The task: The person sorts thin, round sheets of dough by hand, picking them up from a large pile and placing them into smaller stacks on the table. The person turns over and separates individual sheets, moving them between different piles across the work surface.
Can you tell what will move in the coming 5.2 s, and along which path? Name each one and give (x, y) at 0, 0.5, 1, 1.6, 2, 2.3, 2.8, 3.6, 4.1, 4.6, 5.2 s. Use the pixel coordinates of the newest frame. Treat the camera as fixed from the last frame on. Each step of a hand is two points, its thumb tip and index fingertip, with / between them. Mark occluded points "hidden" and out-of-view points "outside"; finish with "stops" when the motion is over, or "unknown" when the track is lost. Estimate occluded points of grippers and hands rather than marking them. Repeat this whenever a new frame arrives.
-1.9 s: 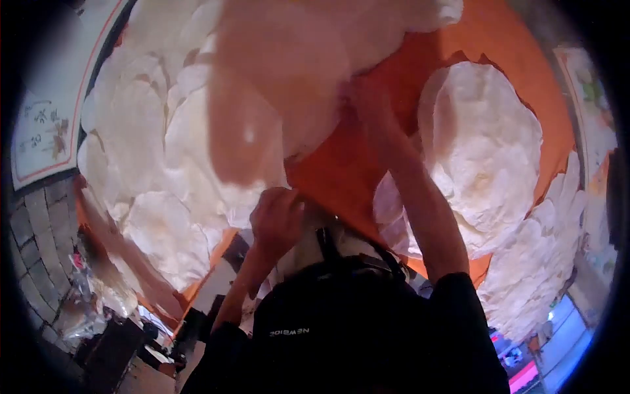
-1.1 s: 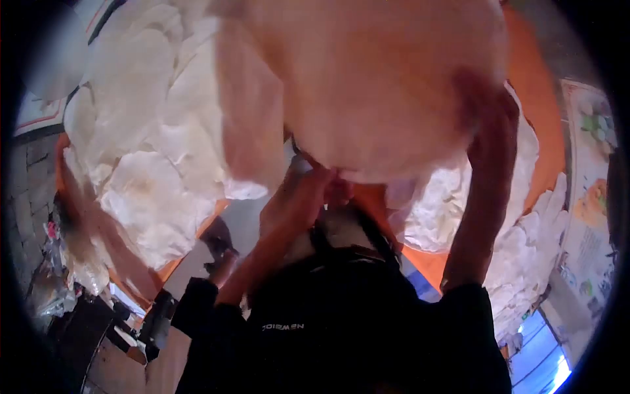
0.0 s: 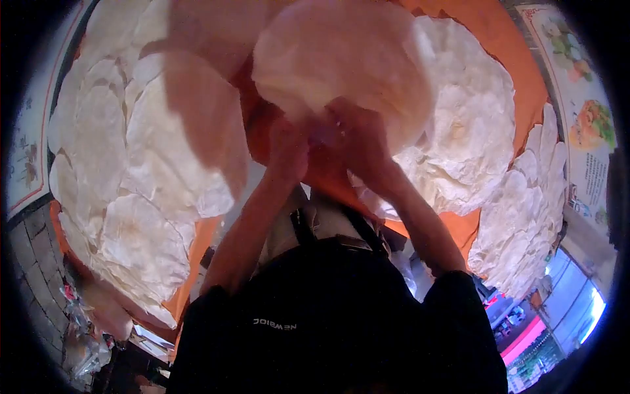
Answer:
thin round dough sheet: (343, 71) (479, 72) (501, 88) hidden hidden hidden hidden hidden hidden hidden hidden
thin round dough sheet: hidden (307, 102) (329, 99) (502, 68) (445, 83) (445, 83) hidden hidden hidden hidden hidden
thin round dough sheet: (187, 136) (187, 136) (187, 136) (187, 136) (187, 136) (187, 136) (254, 93) (436, 76) stops
thin round dough sheet: hidden hidden hidden hidden hidden hidden (167, 133) (175, 139) (167, 128) (233, 111) (254, 102)
left hand: (310, 124)/(314, 112) (266, 148)/(270, 140) (279, 138)/(277, 119) (300, 145)/(307, 135) (293, 187)/(297, 178) (285, 206)/(289, 197) (251, 220)/(250, 213) (160, 219)/(160, 219) (205, 213)/(200, 215) (281, 143)/(281, 136) (265, 143)/(263, 134)
right hand: (326, 125)/(331, 121) (561, 68)/(561, 64) (451, 120)/(458, 101) (567, 105)/(571, 85) (431, 150)/(434, 129) (282, 157)/(288, 150) (346, 77)/(345, 72) (205, 122)/(205, 121) (183, 138)/(184, 121) (273, 161)/(281, 133) (284, 156)/(288, 146)

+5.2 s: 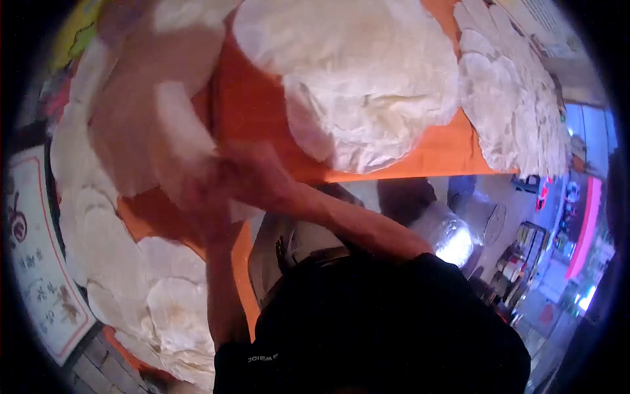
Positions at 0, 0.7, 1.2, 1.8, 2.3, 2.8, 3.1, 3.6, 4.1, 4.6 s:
thin round dough sheet: (192, 148) (393, 79) hidden hidden hidden hidden hidden hidden hidden hidden
thin round dough sheet: hidden (160, 67) (345, 69) (339, 60) (339, 60) (339, 60) (339, 60) hidden hidden hidden
thin round dough sheet: hidden hidden (137, 123) (137, 123) (129, 121) (100, 110) (155, 114) outside outside outside
thin round dough sheet: hidden hidden hidden hidden hidden (130, 51) (130, 51) (130, 51) (119, 41) (155, 67)
left hand: (214, 171)/(212, 166) (123, 17)/(123, 8) (383, 120)/(378, 102) (164, 140)/(154, 134) (165, 126)/(158, 121) (134, 134)/(127, 131) (216, 150)/(210, 145) (150, 107)/(145, 101) (116, 98)/(114, 97) (196, 142)/(194, 136)
right hand: (224, 168)/(225, 160) (455, 74)/(449, 71) (426, 78)/(443, 56) (397, 56)/(423, 51) (383, 35)/(397, 21) (203, 93)/(207, 95) (200, 93)/(205, 97) outside (226, 37)/(229, 44) (195, 48)/(205, 42)

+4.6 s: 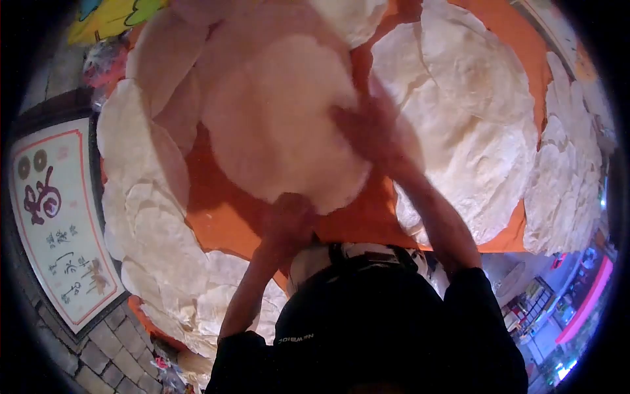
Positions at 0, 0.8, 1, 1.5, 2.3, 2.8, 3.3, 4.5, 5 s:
thin round dough sheet: (287, 123) (414, 88) (414, 88) (414, 88) hidden hidden hidden hidden hidden
thin round dough sheet: hidden (363, 131) (352, 122) (350, 114) (363, 115) (489, 79) (478, 65) hidden hidden
thin round dough sheet: hidden hidden hidden hidden hidden (359, 147) (354, 154) (491, 83) (491, 83)
left hand: (312, 204)/(308, 194) (298, 161)/(305, 151) (314, 161)/(325, 145) (320, 148)/(325, 140) (327, 151)/(328, 142) (294, 175)/(299, 168) (279, 180)/(285, 171) (234, 142)/(232, 142) (216, 141)/(219, 139)
right hand: (335, 106)/(342, 94) (462, 129)/(473, 108) (359, 180)/(364, 146) (356, 176)/(356, 171) (358, 161)/(358, 150) (568, 98)/(558, 90) (510, 119)/(511, 113) (382, 161)/(380, 144) (328, 96)/(324, 105)

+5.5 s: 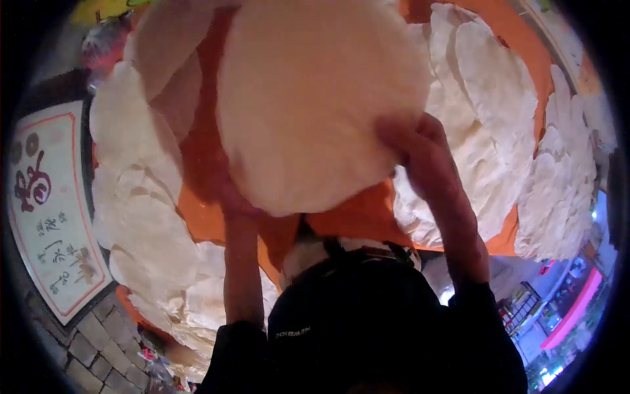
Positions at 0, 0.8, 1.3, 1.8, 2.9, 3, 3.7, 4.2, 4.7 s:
thin round dough sheet: (320, 98) (329, 117) (512, 87) (510, 110) hidden hidden hidden hidden hidden
thin round dough sheet: hidden hidden (309, 143) (391, 129) (502, 76) (502, 76) hidden hidden hidden
thin round dough sheet: (337, 2) (337, 2) (337, 2) (337, 2) outside outside (463, 77) (464, 49) hidden
thin round dough sheet: (169, 44) (169, 44) (169, 44) (169, 44) (169, 44) (169, 44) (172, 37) (188, 57) (193, 72)
left hand: (235, 156)/(239, 147) (282, 148)/(288, 135) (246, 185)/(251, 171) (312, 178)/(298, 130) (312, 18)/(314, 23) (321, 13)/(325, 22) (196, 56)/(189, 51) (183, 101)/(183, 92) (199, 87)/(192, 87)
right hand: (386, 115)/(377, 118) (328, 151)/(335, 144) unknown

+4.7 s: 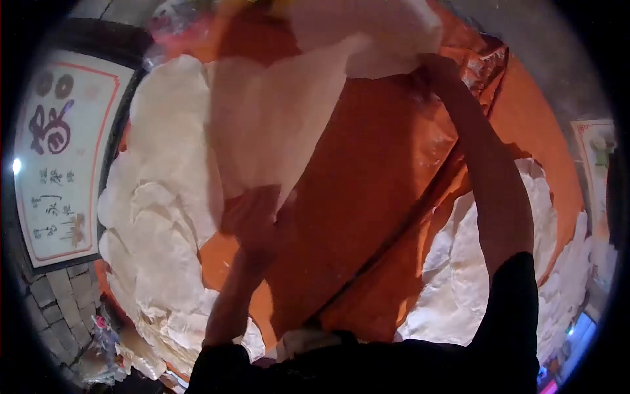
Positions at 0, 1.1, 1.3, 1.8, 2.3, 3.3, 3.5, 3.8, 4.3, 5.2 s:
thin round dough sheet: (366, 32) (517, 232) (500, 251) (500, 251) (500, 251) hidden hidden hidden hidden hidden
thin round dough sheet: hidden (234, 123) (231, 124) (289, 226) (314, 233) (496, 270) (496, 270) (496, 270) hidden hidden
thin round dough sheet: (169, 113) (169, 113) (169, 113) (169, 113) (169, 113) (165, 116) (186, 162) (307, 237) (490, 257) (490, 257)
thin round dough sheet: hidden hidden hidden hidden hidden hidden hidden (165, 281) (159, 280) (309, 336)
left hand: (286, 192)/(277, 186) (240, 183)/(224, 163) (220, 186)/(212, 166) (319, 300)/(318, 284) (322, 303)/(317, 289) (184, 152)/(180, 145) (206, 197)/(203, 189) (321, 329)/(324, 320) (200, 272)/(191, 270) (310, 370)/(302, 366)
right hand: (418, 65)/(425, 62) (557, 277)/(565, 267) (537, 282)/(551, 272) (352, 259)/(333, 255) (321, 282)/(327, 265) (517, 319)/(526, 318) (470, 302)/(472, 288) (341, 288)/(350, 270) (535, 303)/(547, 294) (414, 299)/(413, 277)

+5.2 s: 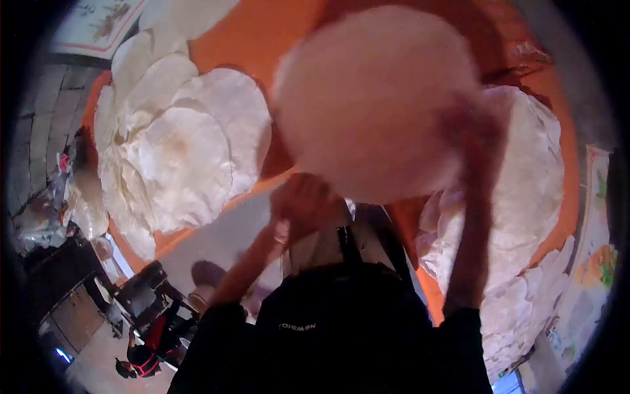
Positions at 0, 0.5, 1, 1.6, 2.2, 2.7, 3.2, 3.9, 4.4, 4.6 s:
thin round dough sheet: (379, 103) (480, 162) (371, 171) hidden hidden hidden hidden hidden hidden hidden
round dough sheet with browned spot: (182, 167) (178, 166) (191, 160) (344, 126) (441, 182) hidden hidden hidden hidden hidden
thin round dough sheet: (234, 118) (234, 118) (234, 118) (177, 105) (242, 144) (395, 108) (465, 168) (465, 168) hidden hidden
thin round dough sheet: hidden hidden hidden hidden hidden (159, 112) (151, 143) (182, 127) (507, 166) (511, 184)
thin round dough sheet: hidden hidden hidden hidden hidden hidden hidden (200, 197) (219, 177) (294, 167)
left hand: (327, 198)/(324, 182) (224, 179)/(221, 173) (229, 176)/(226, 167) (181, 148)/(181, 145) (261, 205)/(260, 200) (190, 160)/(178, 155) (160, 174)/(162, 165) (196, 205)/(196, 192) (198, 179)/(208, 152) (292, 184)/(296, 152)
right hand: (477, 128)/(476, 113) (487, 181)/(486, 168) (244, 153)/(252, 152) (477, 157)/(472, 141) (301, 147)/(289, 149) (500, 154)/(495, 131) (365, 181)/(375, 167) (215, 96)/(221, 97) (512, 239)/(523, 252) (372, 209)/(366, 196)

